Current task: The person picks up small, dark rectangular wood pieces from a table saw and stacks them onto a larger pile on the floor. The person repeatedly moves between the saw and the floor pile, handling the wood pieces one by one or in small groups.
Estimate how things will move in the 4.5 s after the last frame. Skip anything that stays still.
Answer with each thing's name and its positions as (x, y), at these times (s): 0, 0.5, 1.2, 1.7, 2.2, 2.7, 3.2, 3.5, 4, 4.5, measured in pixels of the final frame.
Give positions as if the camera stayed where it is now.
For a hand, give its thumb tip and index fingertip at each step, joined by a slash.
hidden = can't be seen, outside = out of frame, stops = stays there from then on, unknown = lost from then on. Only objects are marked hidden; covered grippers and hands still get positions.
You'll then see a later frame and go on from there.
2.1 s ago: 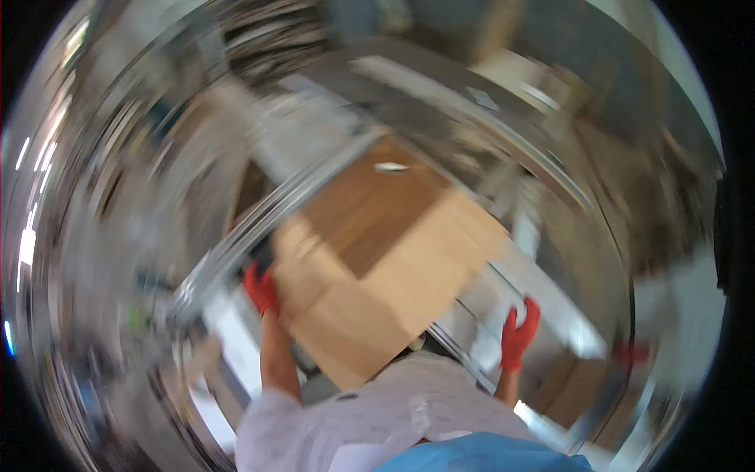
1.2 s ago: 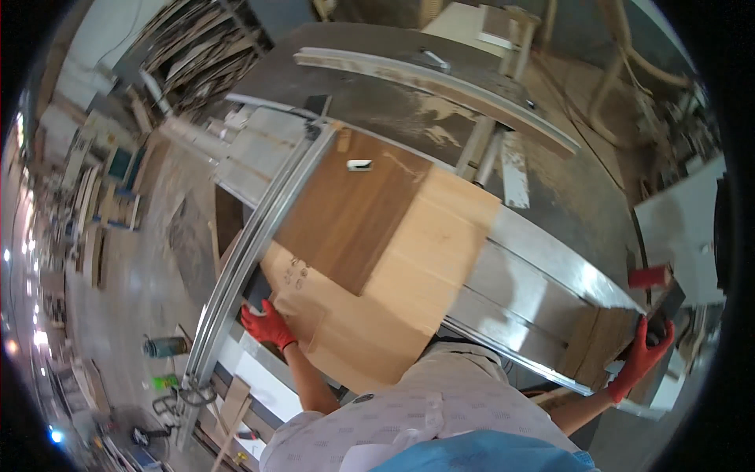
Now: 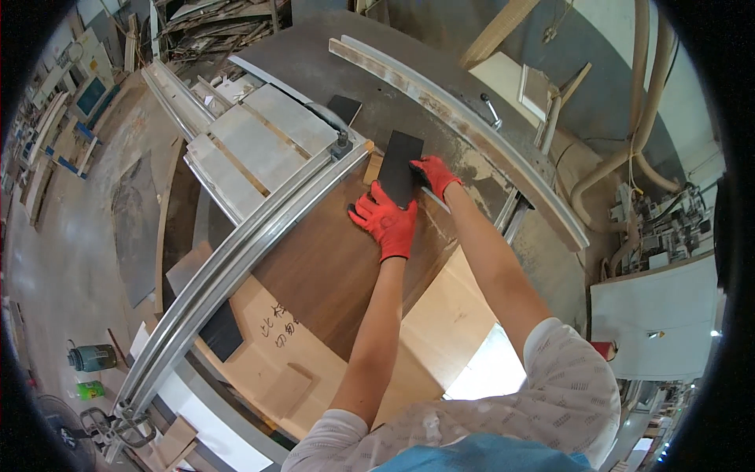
dark rectangular wood piece: (400, 169) (401, 161) (383, 150) (373, 141) (369, 139) (371, 148) (365, 149) (361, 149) (362, 154) (365, 155)
dark angled wood offcut: hidden hidden hidden hidden hidden (385, 130) (388, 134) (471, 158) (477, 165) (484, 173)
sliding saw table with fence and wooden jig: (328, 260) (328, 260) (313, 255) (307, 242) (305, 238) (310, 226) (310, 226) (310, 226) (310, 226) (298, 247)
left hand: (411, 201)/(372, 180) (411, 193)/(377, 167) (397, 181)/(365, 161) (386, 169)/(354, 150) (382, 164)/(350, 146) (383, 164)/(352, 145) (379, 164)/(348, 146) (376, 163)/(348, 147) (376, 170)/(343, 148) (379, 170)/(348, 150)
right hand: (409, 160)/(413, 163) (410, 156)/(417, 152) (240, 194)/(253, 194) (238, 182)/(250, 186) (237, 179)/(247, 181) (372, 98)/(354, 86) (409, 140)/(381, 123) (482, 182)/(483, 156) (421, 185)/(422, 145) (232, 224)/(234, 198)

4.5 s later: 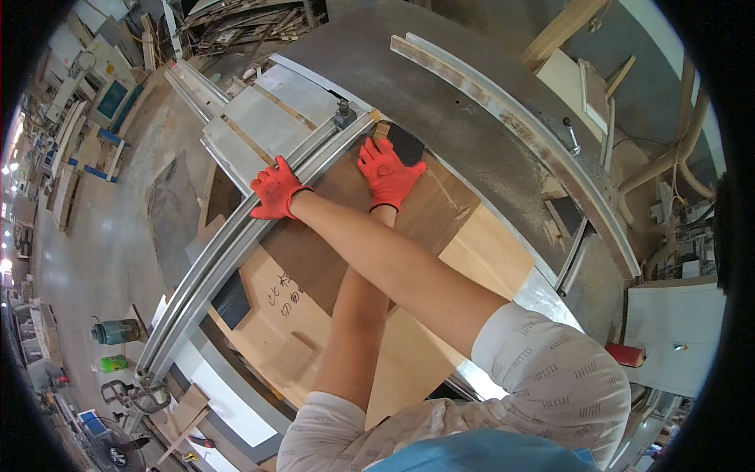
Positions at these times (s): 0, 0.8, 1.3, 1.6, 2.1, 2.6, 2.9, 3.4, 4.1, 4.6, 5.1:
dark rectangular wood piece: (406, 145) (407, 145) (409, 149) (431, 153) (258, 338) (232, 297) (222, 297) stops
dark rectangular wood piece: hidden hidden hidden hidden hidden hidden hidden outside (601, 407) (453, 153) (427, 150)
sliding saw table with fence and wooden jig: (328, 242) (338, 245) (347, 247) stops
left hand: (421, 163)/(386, 139) (427, 163)/(390, 141) (431, 172)/(395, 153) (457, 181)/(425, 160) (283, 346)/(251, 342) (246, 304)/(228, 295) (247, 299)/(225, 293) (239, 285)/(211, 277) (386, 281)/(356, 250) (444, 210)/(400, 173) (442, 191)/(402, 161)
right hand: (255, 215)/(260, 186) (260, 215)/(267, 184) (272, 219)/(272, 191) (478, 311)/(488, 292) (497, 368)/(509, 354) (497, 368)/(509, 354) (495, 368)/(506, 354) (620, 438)/(631, 442) (619, 373)/(610, 357) (465, 150)/(469, 145) (449, 148)/(451, 159)

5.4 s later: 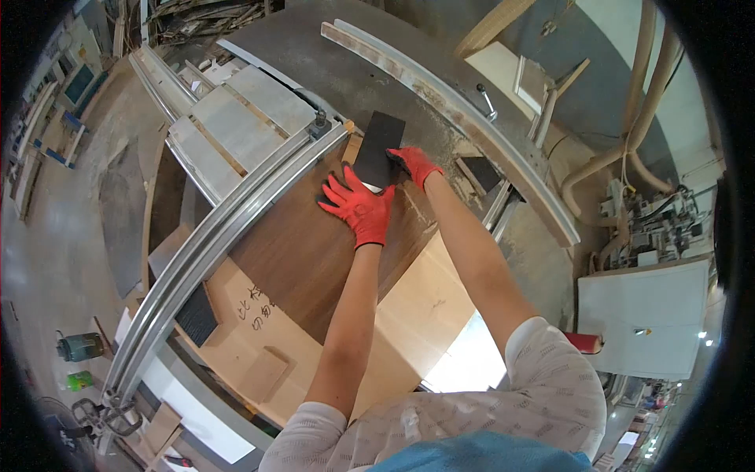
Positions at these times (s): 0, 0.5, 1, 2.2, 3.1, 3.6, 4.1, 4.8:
dark rectangular wood piece: (379, 150) (389, 146) (383, 142) (367, 130) (366, 141) (370, 148) (413, 174) (193, 319)
sliding saw table with fence and wooden jig: (304, 248) (304, 248) (304, 248) (291, 233) (304, 232) (316, 248) stops
left hand: (391, 188)/(348, 167) (400, 174)/(366, 147) (393, 176)/(364, 154) (376, 157)/(348, 139) (383, 157)/(352, 137) (391, 167)/(355, 146) (423, 201)/(391, 174) (201, 342)/(182, 324)
right hand: (391, 155)/(398, 159) (391, 157)/(397, 162) (251, 193)/(250, 169) (235, 179)/(241, 168) (240, 176)/(245, 165) (250, 193)/(250, 177) (522, 347)/(515, 342) (528, 344)/(519, 338)

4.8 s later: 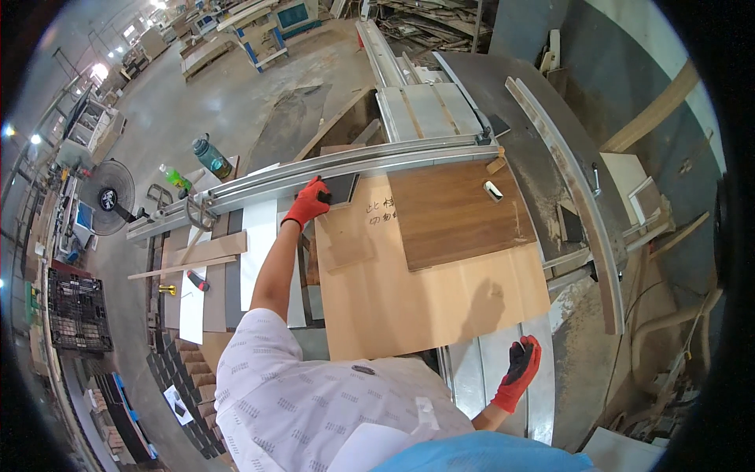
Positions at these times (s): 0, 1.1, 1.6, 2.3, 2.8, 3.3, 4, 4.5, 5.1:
dark rectangular wood piece: hidden outside (564, 318) (519, 180) (522, 175) (516, 170) (510, 156) (509, 152) (507, 166)
sliding saw table with fence and wooden jig: (442, 215) (442, 215) (442, 215) (442, 215) (442, 215) (442, 215) (424, 203) (426, 197) (435, 188)
left hand: (329, 207)/(326, 189) (370, 206)/(349, 183) (488, 218)/(480, 187) (517, 204)/(501, 173) (520, 194)/(505, 164) (517, 196)/(503, 170) (509, 180)/(495, 158) (509, 174)/(495, 152) (505, 174)/(491, 147)
right hand: (534, 349)/(530, 341) outside (578, 318)/(582, 311) (529, 193)/(533, 197) (524, 189)/(530, 198) (435, 142)/(440, 133) (407, 134)/(417, 137) (410, 131)/(419, 135) (469, 115)/(466, 102)

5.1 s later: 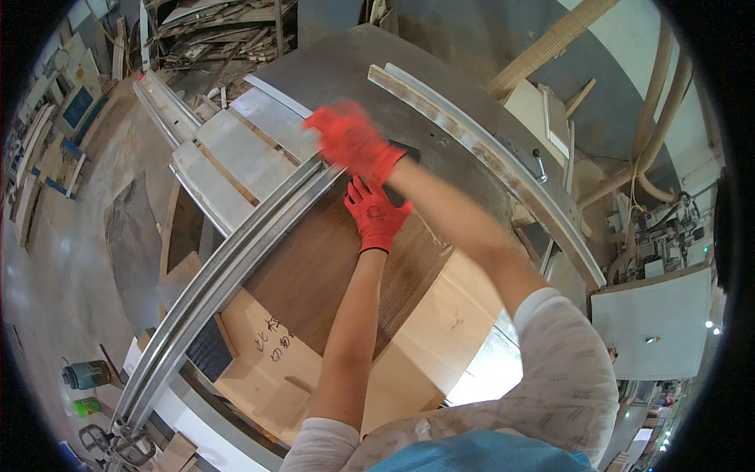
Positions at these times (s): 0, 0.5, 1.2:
dark angled wood offcut: (407, 153) (398, 163) (541, 224)
right hand: (310, 150)/(295, 131) (423, 166)/(383, 147) (544, 245)/(555, 227)

